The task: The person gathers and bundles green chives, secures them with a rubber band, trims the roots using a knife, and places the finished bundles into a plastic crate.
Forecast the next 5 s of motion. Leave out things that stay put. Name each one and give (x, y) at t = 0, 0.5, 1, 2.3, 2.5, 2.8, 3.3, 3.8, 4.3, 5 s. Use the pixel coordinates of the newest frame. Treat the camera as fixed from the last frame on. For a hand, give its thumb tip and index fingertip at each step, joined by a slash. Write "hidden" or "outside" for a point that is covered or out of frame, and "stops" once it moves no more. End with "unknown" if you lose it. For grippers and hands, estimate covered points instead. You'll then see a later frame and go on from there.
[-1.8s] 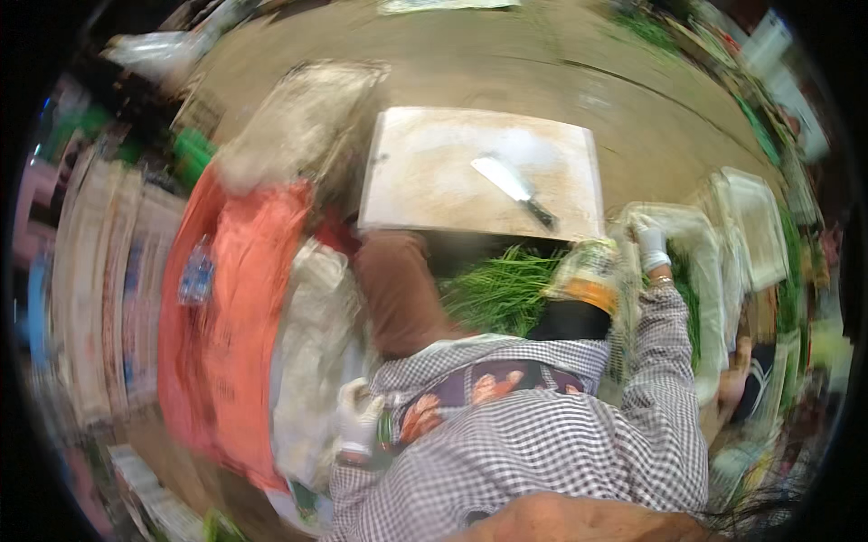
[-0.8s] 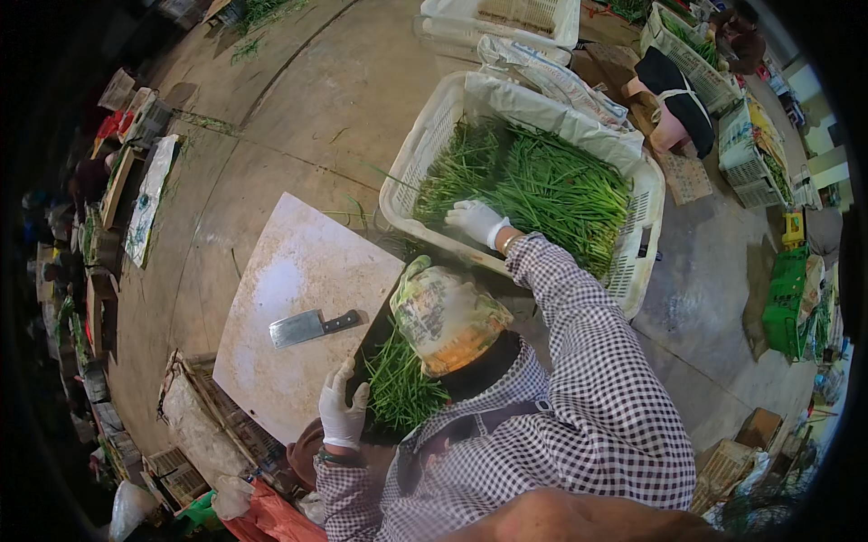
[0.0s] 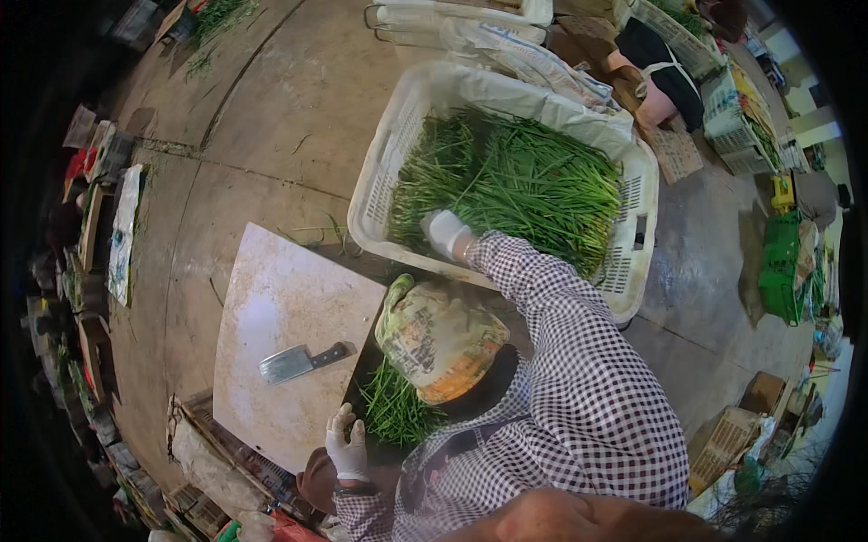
bunch of green chives: hidden hidden hidden hidden hidden hidden hidden (454, 232) (466, 221) (473, 210)
left hand: (359, 422)/(348, 408) (358, 420)/(348, 407) (362, 418)/(352, 404) (363, 401)/(355, 389) (363, 401)/(355, 387) (361, 405)/(355, 393) (362, 397)/(356, 385) (365, 391)/(359, 379) (373, 335)/(359, 316) (439, 235)/(440, 232)
right hand: (431, 232)/(431, 228) (411, 205)/(416, 204) (433, 242)/(431, 187) (413, 239)/(407, 212) (411, 234)/(412, 224) (412, 240)/(411, 237) (409, 239)/(406, 218) (415, 229)/(414, 228) (443, 199)/(440, 179) (466, 194)/(445, 170)

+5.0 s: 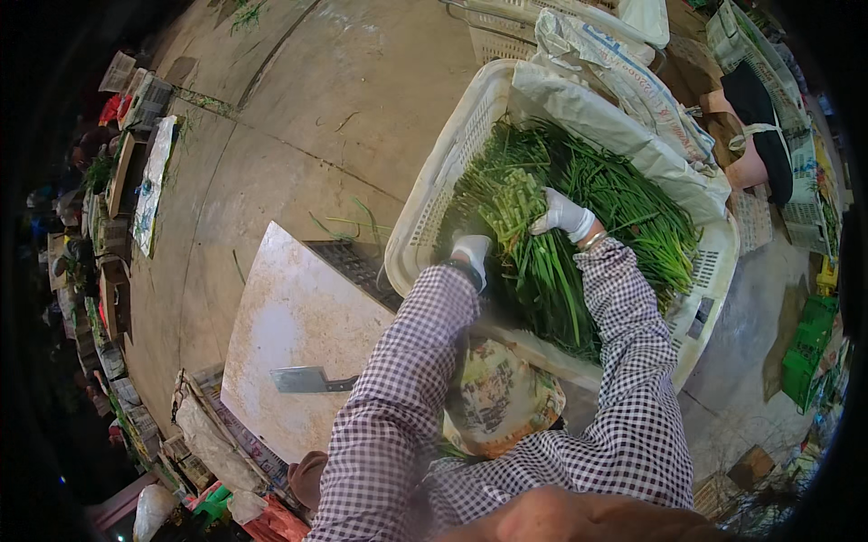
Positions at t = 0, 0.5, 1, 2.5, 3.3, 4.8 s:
bunch of green chives: (532, 244) (558, 254) (600, 280) (265, 408) (303, 380) (296, 386)
left hand: (488, 259)/(489, 254) (532, 275)/(544, 234) (604, 337)/(578, 268) (322, 437)/(308, 428) (313, 410)/(309, 414) (354, 424)/(343, 408)
right hand: (529, 232)/(510, 195) (569, 255)/(545, 197) (622, 324)/(586, 246) (347, 450)/(333, 456) (353, 362)/(341, 340) (361, 434)/(349, 409)

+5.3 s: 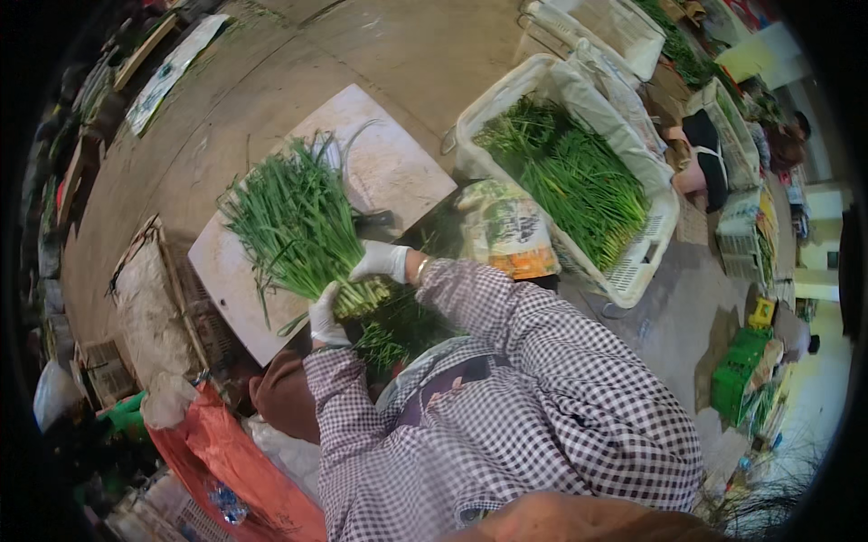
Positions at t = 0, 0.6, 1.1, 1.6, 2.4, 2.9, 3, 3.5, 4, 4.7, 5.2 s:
bunch of green chives: (301, 230) (299, 231) (293, 242) (300, 236) (278, 275) (265, 288) (264, 285) (267, 290) (300, 286) (265, 235) (202, 248)
bunch of green chives: hidden hidden (321, 217) (316, 227) (270, 256) (277, 154) (297, 161) (273, 186) (226, 236) stops
left hand: (334, 282)/(339, 279) (350, 281)/(349, 277) (338, 295)/(335, 287) (362, 285)/(354, 277) (337, 308)/(334, 305) (330, 321)/(328, 320) (329, 320)/(328, 320) (328, 317)/(331, 312) (401, 329)/(387, 319) (374, 313)/(355, 290) (267, 277)/(228, 249)
right hand: (350, 279)/(341, 263) (354, 289)/(347, 264) (362, 272)/(362, 247) (364, 287)/(356, 257) (354, 228)/(343, 215) (369, 145)/(365, 134) (381, 154)/(380, 146) (371, 184)/(367, 132) (322, 310)/(320, 309) (264, 301)/(247, 283) (212, 303)/(191, 270)

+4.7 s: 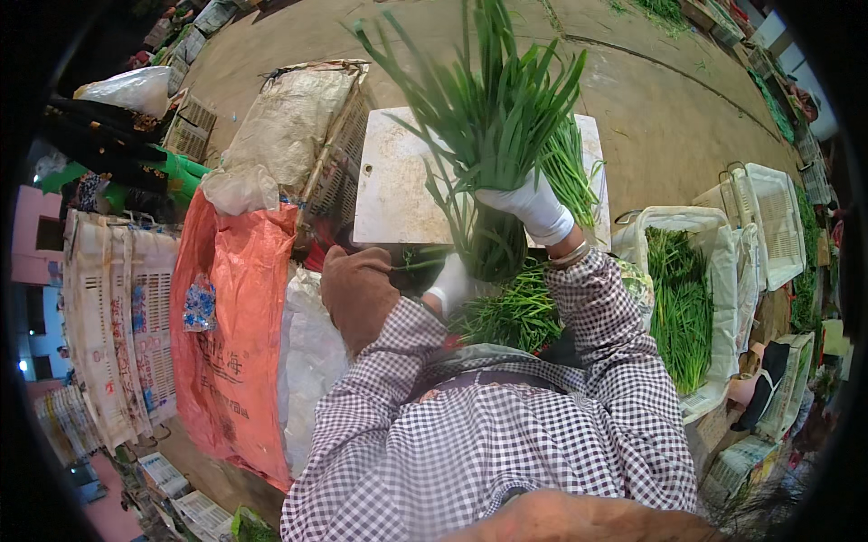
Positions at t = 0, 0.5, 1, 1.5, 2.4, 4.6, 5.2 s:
bunch of green chives: (495, 156) (458, 115) (436, 138) (435, 138) (505, 146) (576, 192) (596, 206)
left hand: (496, 282)/(498, 254) (477, 182)/(459, 136) (457, 146)/(448, 119) (422, 202)/(392, 149) (412, 209)/(443, 191) (497, 244)/(500, 247) (509, 268)/(525, 251)
right hand: (477, 192)/(474, 170) (436, 153)/(438, 118) (413, 151)/(411, 106) (428, 124)/(426, 108) (591, 54)/(583, 60) (657, 124)/(635, 119) (705, 136)/(700, 138)

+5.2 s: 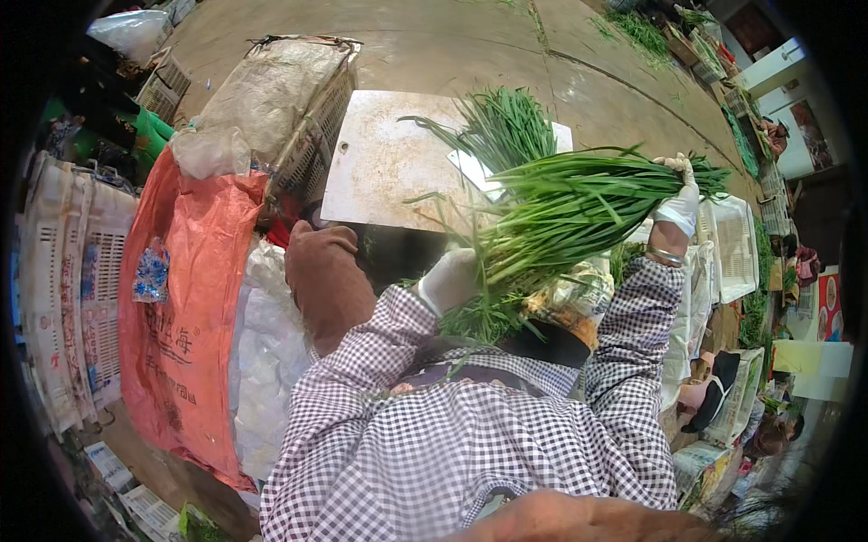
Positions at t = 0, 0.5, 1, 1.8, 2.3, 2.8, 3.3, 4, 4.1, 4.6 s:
bunch of green chives: (576, 203) (573, 198) (605, 189) (577, 206) (605, 180) (573, 195) (600, 189) (575, 220) (578, 230) (565, 241)
left hand: (488, 253)/(502, 240) (496, 253)/(509, 244) (452, 258)/(458, 270) (486, 267)/(502, 281) (485, 250)/(494, 253) (504, 252)/(516, 244) (493, 286)/(501, 277) (461, 217)/(502, 221) (455, 219)/(502, 224) (469, 241)/(493, 240)
right hand: (682, 155)/(677, 156) (669, 145)/(663, 143) (709, 148)/(703, 146) (672, 158)/(667, 159) (690, 149)/(687, 150) (668, 156)/(665, 157) (699, 152)/(694, 147) (694, 165)/(693, 177) (701, 171)/(701, 188) (677, 175)/(672, 171)

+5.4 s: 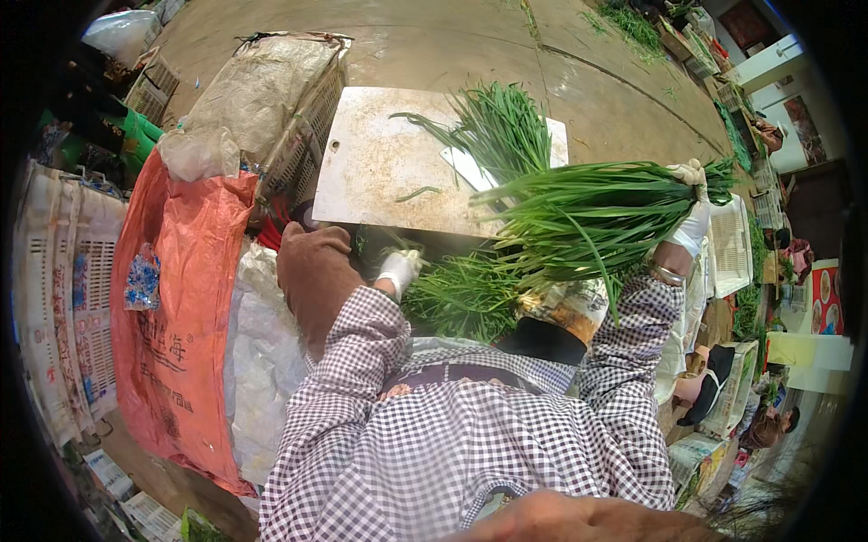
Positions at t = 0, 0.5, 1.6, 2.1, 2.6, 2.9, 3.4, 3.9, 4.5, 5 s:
bunch of green chives: (604, 214) (564, 223) (574, 188) (561, 195) (581, 199) (582, 189) (570, 199) (569, 197) (560, 200) (577, 161)
left hand: (423, 251)/(427, 259) (478, 254)/(502, 234) (476, 292)/(472, 267) (473, 229)/(485, 215) (479, 237)/(489, 224) (477, 260)/(478, 246) (471, 244)/(491, 221) (460, 245)/(467, 240) (453, 243)/(478, 256) (445, 309)/(448, 289)
right hand: (700, 168)/(701, 176) (658, 173)/(655, 174) (667, 141)/(664, 142) (663, 139)/(659, 141) (675, 148)/(669, 144) (682, 149)/(677, 145) (670, 145)/(666, 142) (675, 147)/(668, 138) (657, 137)/(653, 140) (655, 101)/(651, 108)

